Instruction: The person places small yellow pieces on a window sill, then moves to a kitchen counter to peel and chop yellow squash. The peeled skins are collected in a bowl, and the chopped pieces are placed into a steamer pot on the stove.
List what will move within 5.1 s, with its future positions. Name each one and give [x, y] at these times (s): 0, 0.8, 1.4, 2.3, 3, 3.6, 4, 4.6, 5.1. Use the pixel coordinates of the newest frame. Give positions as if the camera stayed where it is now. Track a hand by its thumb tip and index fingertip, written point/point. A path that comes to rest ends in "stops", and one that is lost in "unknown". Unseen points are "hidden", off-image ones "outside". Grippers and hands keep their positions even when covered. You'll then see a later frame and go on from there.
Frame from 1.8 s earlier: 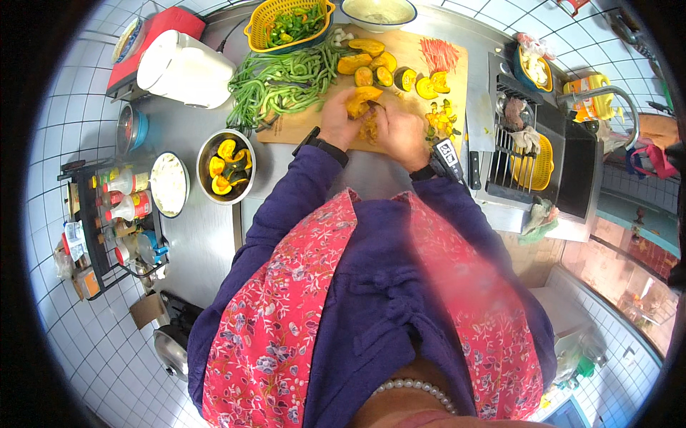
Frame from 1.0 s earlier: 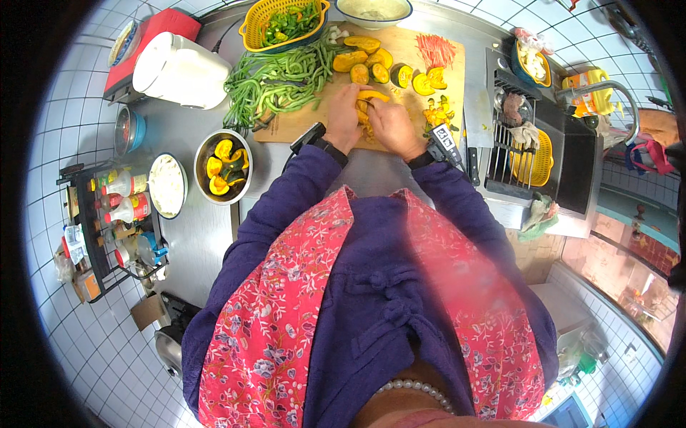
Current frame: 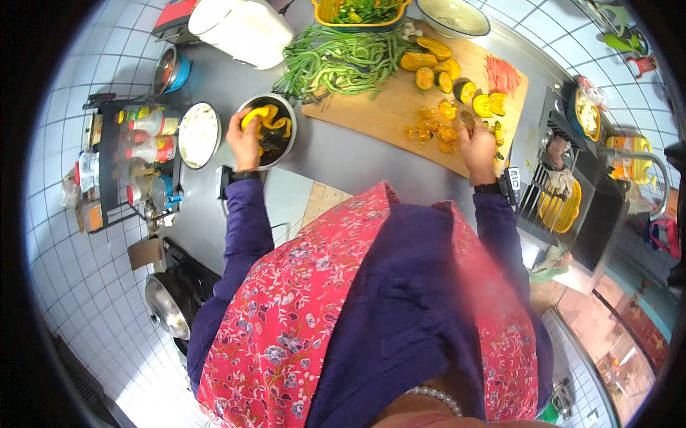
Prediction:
metal spoon: [468, 124] [463, 124] [446, 98] [438, 100] [435, 111] [438, 102] [435, 104] [440, 137] [467, 117]
curved yellow squash wedge: [258, 114] [251, 137] stops
small round squash piece: [424, 78] [428, 84] [434, 100] [433, 101] [429, 103] [438, 102] [434, 101] [439, 94] [345, 92]
left hand: [259, 117]/[256, 110] [429, 82]/[421, 77] [414, 77]/[436, 86] [418, 81]/[432, 91] [428, 84]/[435, 97] [436, 85]/[441, 93] [434, 83]/[439, 94] [432, 71]/[445, 87] [337, 82]/[346, 83]
right hand: [459, 125]/[469, 117] [460, 125]/[464, 131] [445, 109]/[452, 113] [439, 112]/[444, 111] [431, 117]/[431, 116] [438, 109]/[440, 114] [430, 115]/[435, 119] [432, 124]/[428, 129] [462, 125]/[470, 120]

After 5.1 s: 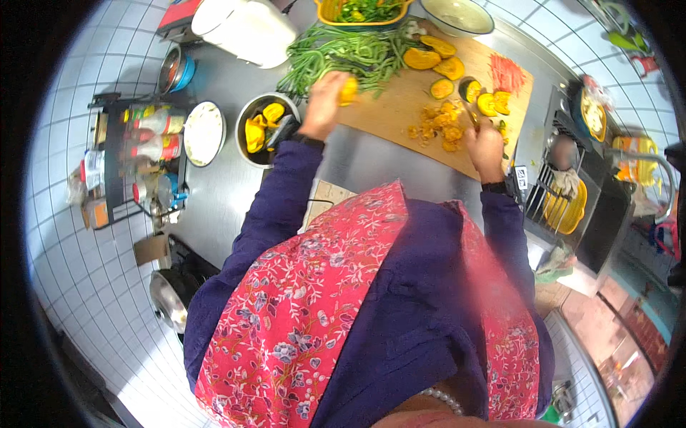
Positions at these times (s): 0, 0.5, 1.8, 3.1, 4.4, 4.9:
metal spoon: [472, 116] [474, 119] [458, 105] [453, 106] hidden [448, 112]
small round squash piece: [347, 91] [280, 125] stops
small oval squash piece: [442, 89] [442, 89] [447, 101] [438, 101] [449, 107] [443, 92]
left hand: [340, 80]/[349, 82] [430, 84]/[421, 73] [436, 71]/[452, 93] [437, 84]/[445, 90] [448, 86]/[445, 97] [439, 71]/[447, 91]
right hand: [467, 124]/[474, 119] [472, 126]/[477, 126] [457, 114]/[464, 118] [451, 112]/[458, 114] [443, 115]/[444, 118] [446, 117]/[441, 128]

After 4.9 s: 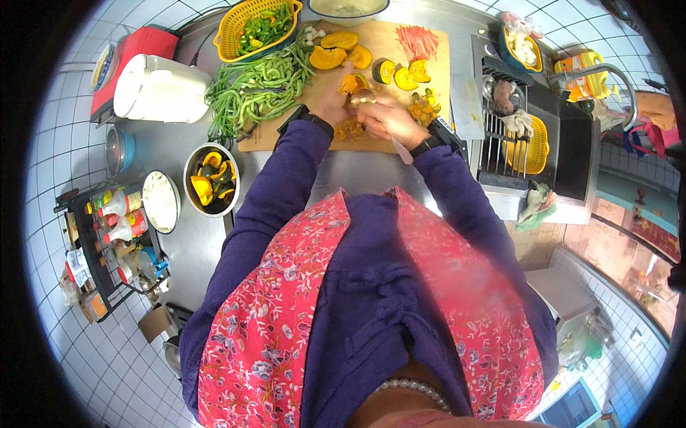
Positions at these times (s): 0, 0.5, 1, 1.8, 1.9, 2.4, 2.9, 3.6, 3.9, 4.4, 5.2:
metal spoon: [367, 102] [375, 94] [356, 98] [390, 103] [398, 98] [404, 101] [405, 104] [352, 110] [366, 96] [367, 104] [389, 120]
small oval squash piece: [355, 85] [343, 88] [352, 93] [219, 158] [217, 181] [227, 189] stops
long yellow squash wedge: [327, 58] [327, 58] [327, 58] [327, 58] [327, 58] [330, 46] [327, 73] [324, 112] [347, 108] [354, 104] [355, 103]
left hand: [348, 66]/[362, 81] [331, 70]/[355, 80] [340, 77]/[350, 85] [238, 146]/[232, 140] [222, 175]/[213, 169] [362, 57]/[365, 46] [356, 60]/[353, 54] [305, 102]/[322, 98] [332, 98]/[347, 90] [342, 92]/[357, 88] [350, 87]/[365, 87]
right hand: [365, 107]/[365, 120] [376, 100]/[381, 100] [360, 105]/[361, 102] [389, 107]/[391, 95] [393, 111]/[393, 98] [404, 109]/[410, 107] [406, 112]/[411, 112] [360, 118]/[370, 121] [363, 105]/[374, 107] [365, 111]/[371, 112] [381, 105]/[375, 118]

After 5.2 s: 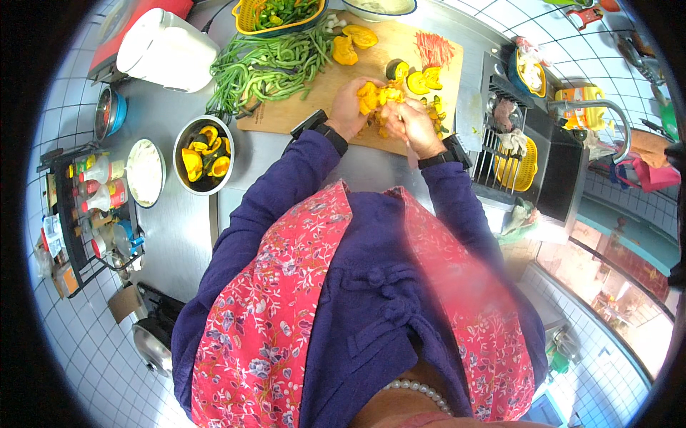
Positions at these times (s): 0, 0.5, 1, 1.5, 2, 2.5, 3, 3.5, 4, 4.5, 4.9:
metal spoon: [399, 120] [379, 103] [408, 108] [402, 103] [412, 102] [416, 102] [403, 82] [398, 93] [405, 115] [415, 102] [416, 102]
long yellow squash wedge: [368, 97] [372, 98] [314, 94] [197, 128] [189, 133] stops
green-skinned squash chunk: [398, 71] [398, 71] [398, 71] [398, 71] [398, 71] [394, 67] [384, 83] [391, 89] [396, 90] [361, 76] [208, 141]
left hand: [364, 81]/[379, 83] [370, 88]/[379, 91] [308, 86]/[311, 79] [187, 131]/[187, 123] [375, 72]/[372, 65] [396, 68]/[391, 59] [378, 64]/[390, 70] [391, 71]/[401, 77] [402, 73]/[407, 83] [360, 56]/[370, 64] [216, 137]/[211, 134]
right hand: [394, 103]/[386, 115] [376, 111]/[377, 110] [403, 114]/[404, 106] [403, 112]/[404, 101] [412, 110]/[416, 110] [415, 109]/[418, 112] [402, 90]/[407, 94] [395, 98]/[395, 95] [395, 104]/[390, 114] [405, 111]/[412, 111] [412, 116]/[414, 116]

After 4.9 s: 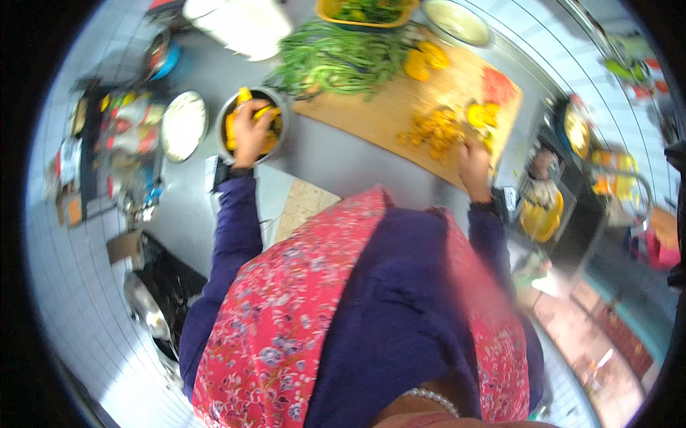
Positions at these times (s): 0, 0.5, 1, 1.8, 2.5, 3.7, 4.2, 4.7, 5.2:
metal spoon: [469, 133] [485, 144] [483, 136] [470, 116] [457, 128] [435, 115] [454, 120] [470, 124] [499, 143]
green-skinned squash chunk: [264, 113] [267, 129] [267, 129] [267, 129] [267, 129] [267, 129] [267, 129] hidden hidden
yellow squash chunk: [476, 114] [478, 111] [470, 95] [453, 108] [453, 115] [434, 105] [428, 101] [250, 134] [255, 147]
left hand: [270, 112]/[266, 108] [475, 117]/[475, 104] [472, 101]/[472, 93] [446, 98]/[457, 94] [448, 103]/[457, 111] [429, 79]/[443, 100] [423, 82]/[431, 91] [259, 123]/[259, 121] [493, 117]/[490, 102]
right hand: [463, 146]/[464, 146] [483, 151]/[482, 157] [483, 142]/[483, 150] [465, 125]/[472, 129] [453, 124]/[449, 127] [435, 123]/[439, 125] [456, 125]/[453, 133] [462, 138]/[466, 136] [499, 151]/[497, 154]

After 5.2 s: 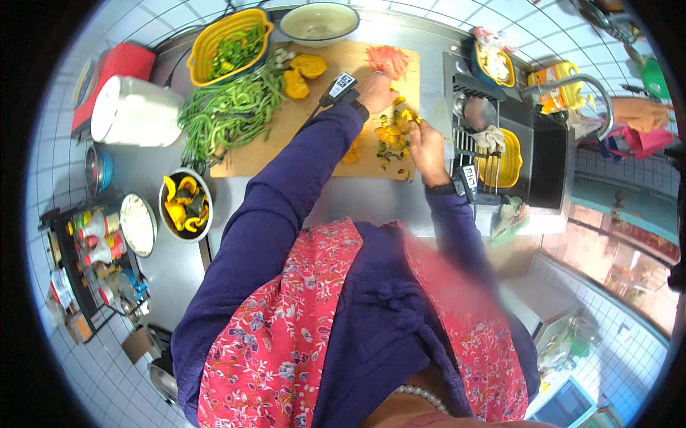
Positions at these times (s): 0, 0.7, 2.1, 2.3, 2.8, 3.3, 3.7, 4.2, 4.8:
metal spoon: [411, 117] [376, 106] [364, 151] [367, 152] [373, 161] [381, 115] [374, 126] [379, 121] [374, 123]
yellow squash chunk: [394, 94] [367, 110] [356, 116] [357, 114] [356, 107] [320, 112] [190, 187] [190, 185] [190, 181]
flat yellow squash wedge: [295, 85] [295, 85] [295, 85] [295, 85] [295, 85] [295, 85] [295, 85] [295, 85] [306, 101]
left hand: [396, 93]/[388, 80] [365, 104]/[373, 100] [348, 96]/[351, 105] [350, 97]/[350, 101] [348, 94]/[349, 98] [324, 109]/[326, 101] [189, 180]/[185, 180] [201, 149]/[197, 150] [306, 93]/[295, 83]
right hand: [413, 124]/[414, 128] [377, 114]/[385, 119] [352, 128]/[349, 143] [354, 129]/[351, 143] [359, 134]/[357, 147] [379, 138]/[387, 138] [374, 131]/[379, 119] [379, 126]/[383, 120] [375, 130]/[382, 132]

